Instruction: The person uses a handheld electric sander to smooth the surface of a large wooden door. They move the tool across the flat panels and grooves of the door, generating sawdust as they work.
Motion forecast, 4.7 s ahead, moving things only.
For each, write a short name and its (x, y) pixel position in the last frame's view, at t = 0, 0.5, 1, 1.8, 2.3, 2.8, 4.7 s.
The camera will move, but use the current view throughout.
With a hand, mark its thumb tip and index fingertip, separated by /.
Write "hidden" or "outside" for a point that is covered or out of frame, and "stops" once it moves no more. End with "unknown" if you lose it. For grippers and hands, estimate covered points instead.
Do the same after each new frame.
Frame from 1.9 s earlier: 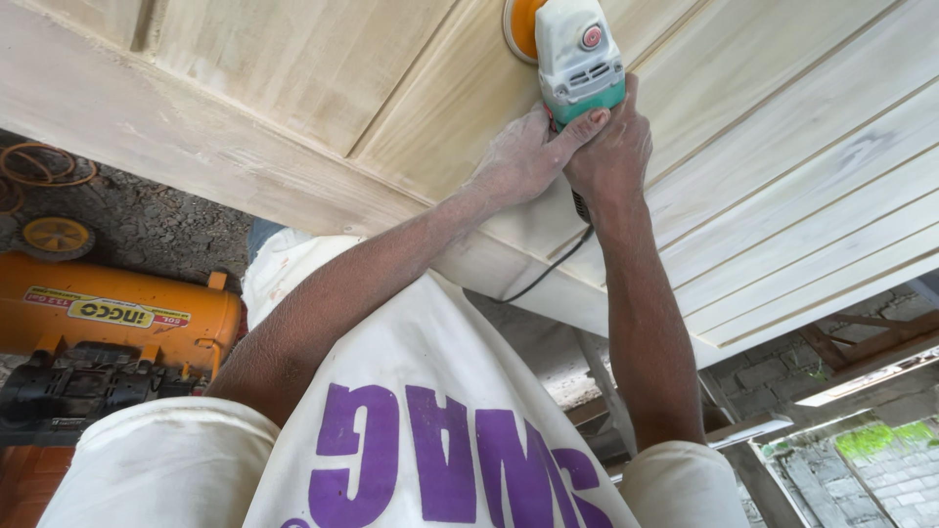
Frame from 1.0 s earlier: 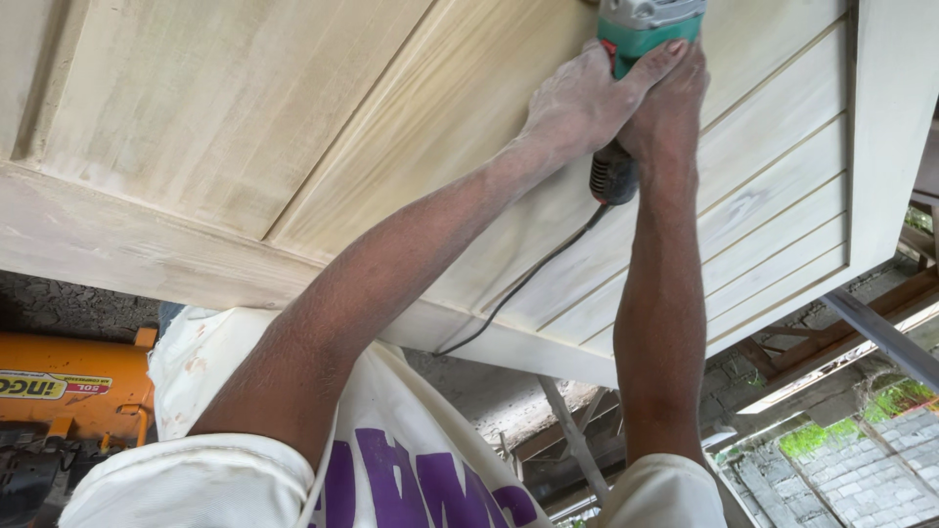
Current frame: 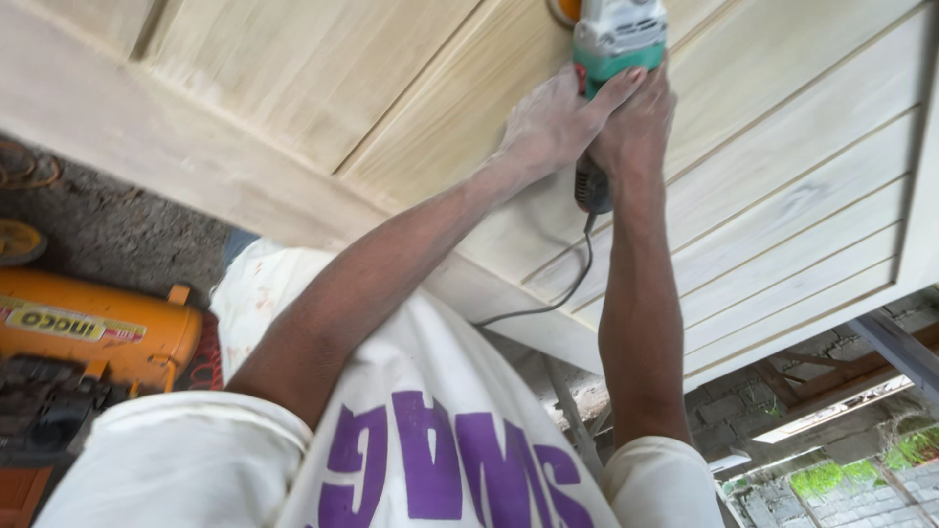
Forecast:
teal electric sander with orange disc: (616, 62) (463, 195) (421, 207) (458, 223) (460, 209) (483, 187) (586, 109)
left hand: (637, 82)/(580, 87) (468, 218)/(457, 202) (425, 229)/(430, 221) (462, 246)/(459, 229) (464, 237)/(459, 218) (486, 211)/(484, 199) (613, 94)/(594, 78)
right hand: (587, 81)/(653, 48) (440, 209)/(489, 187) (410, 231)/(447, 204) (446, 234)/(480, 216) (451, 225)/(493, 196) (476, 202)/(508, 182) (571, 84)/(623, 74)

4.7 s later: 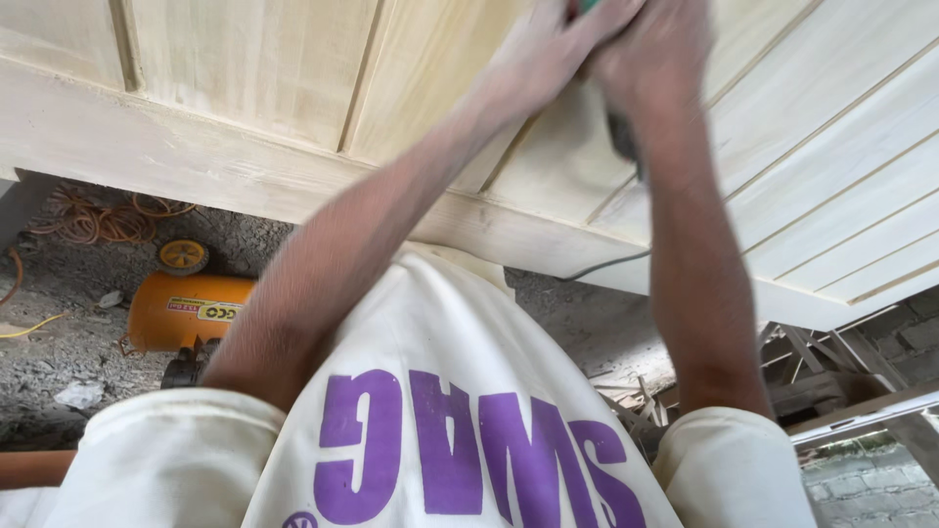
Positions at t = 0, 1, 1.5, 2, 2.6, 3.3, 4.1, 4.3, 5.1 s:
teal electric sander with orange disc: (605, 29) (509, 139) (451, 192) (494, 178) (478, 195) (607, 41) outside outside outside
left hand: (622, 2)/outside (510, 167)/(517, 154) (458, 219)/(469, 199) (500, 211)/(500, 196) (488, 219)/(489, 205) (622, 77)/(591, 63) outside outside (583, 62)/outside
right hand: (584, 3)/outside (491, 162)/(536, 133) (457, 211)/(481, 183) (489, 199)/(524, 166) (478, 212)/(504, 183) (582, 67)/(637, 37) outside outside outside

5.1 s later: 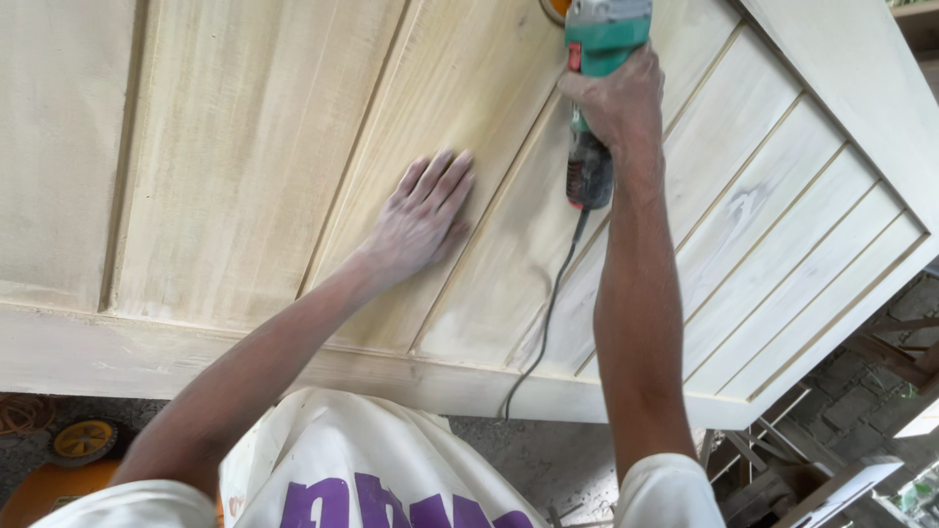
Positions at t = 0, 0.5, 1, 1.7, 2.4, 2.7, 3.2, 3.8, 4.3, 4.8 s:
teal electric sander with orange disc: (605, 44) (537, 34) (551, 36) (467, 206) (404, 333) (417, 348) (455, 283) (392, 333) (350, 324) (455, 333)
left hand: (470, 227)/(469, 174) (414, 346)/(438, 298) (447, 302)/(448, 248) (361, 288)/(356, 258) (404, 360)/(411, 339) (421, 371)/(422, 350) (459, 307)/(444, 289) (391, 354)/(396, 328) (353, 347)/(360, 326) (459, 358)/(443, 341)
right hand: (568, 78)/(600, 50) (510, 61)/(538, 46) (521, 71)/(560, 51) unknown

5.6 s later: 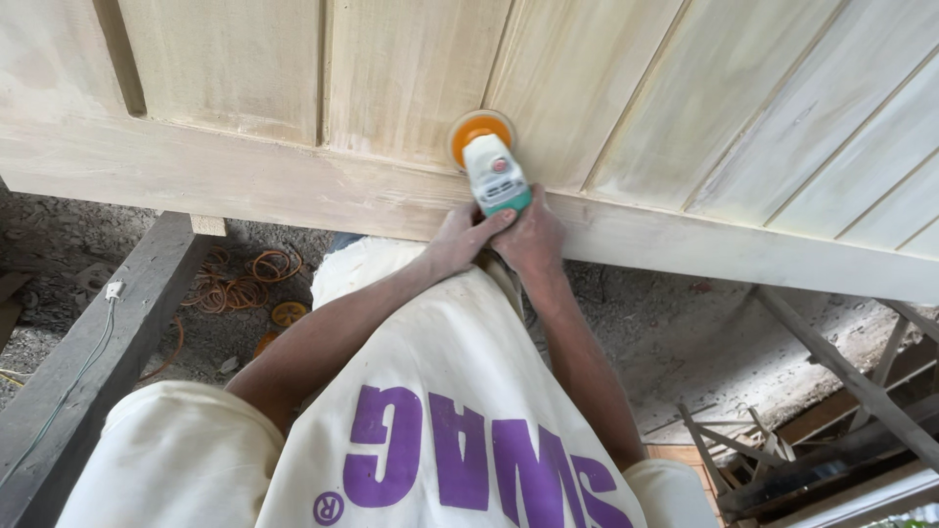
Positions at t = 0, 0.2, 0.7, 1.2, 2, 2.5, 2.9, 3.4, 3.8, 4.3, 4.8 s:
teal electric sander with orange disc: (503, 195) (479, 190) (522, 190) (595, 129) outside outside outside outside outside (624, 38) (525, 165)
left hand: (511, 214)/(510, 208) (486, 209)/(488, 204) (528, 208)/(521, 202) (605, 147)/(578, 150) outside outside outside outside (582, 95)/(624, 18) (562, 127)/(551, 108) (521, 187)/(508, 175)
right hand: (488, 218)/(525, 196) (477, 213)/(503, 187) (506, 207)/(540, 190) (566, 142)/(614, 130) outside outside outside outside outside (593, 65)/(645, 22) (501, 177)/(541, 157)

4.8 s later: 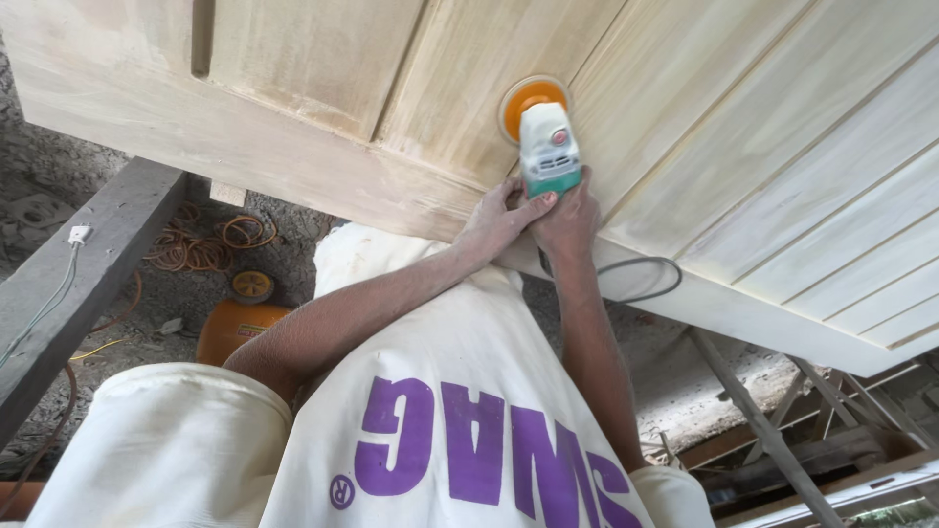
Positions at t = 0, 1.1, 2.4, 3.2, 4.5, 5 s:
teal electric sander with orange disc: (553, 176) (482, 178) (448, 151) (501, 179) (523, 69) outside
left hand: (550, 198)/(532, 183) (488, 196)/(484, 181) (454, 173)/(457, 160) (508, 200)/(502, 188) (531, 85)/(529, 87) outside
right hand: (527, 183)/(569, 171) (465, 197)/(504, 180) (448, 183)/(478, 154) (487, 200)/(526, 180) (514, 111)/(553, 68) (584, 15)/outside

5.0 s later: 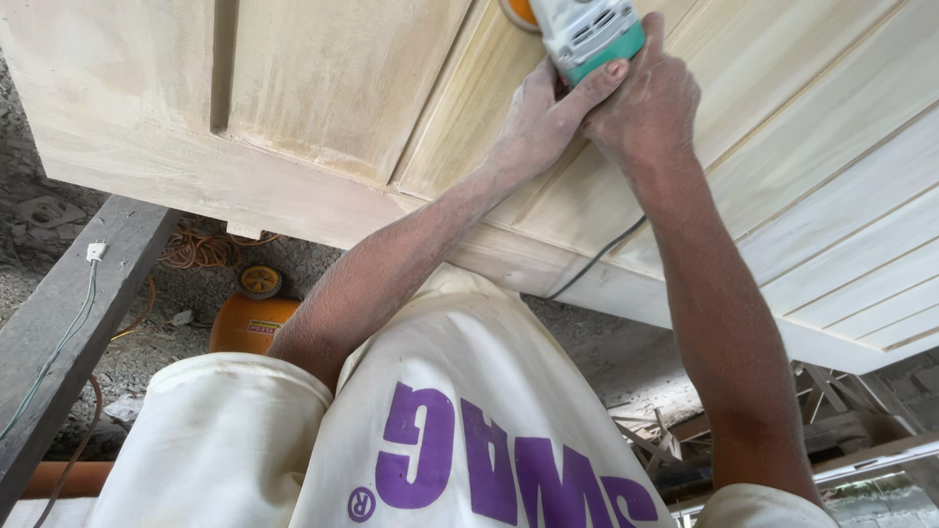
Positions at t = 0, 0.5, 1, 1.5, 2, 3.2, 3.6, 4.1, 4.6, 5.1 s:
teal electric sander with orange disc: (602, 48) outside outside outside outside outside outside outside outside outside
left hand: (614, 77)/(595, 64) outside outside outside outside outside outside outside outside outside
right hand: (578, 86)/(639, 34) outside outside outside outside outside outside outside outside outside

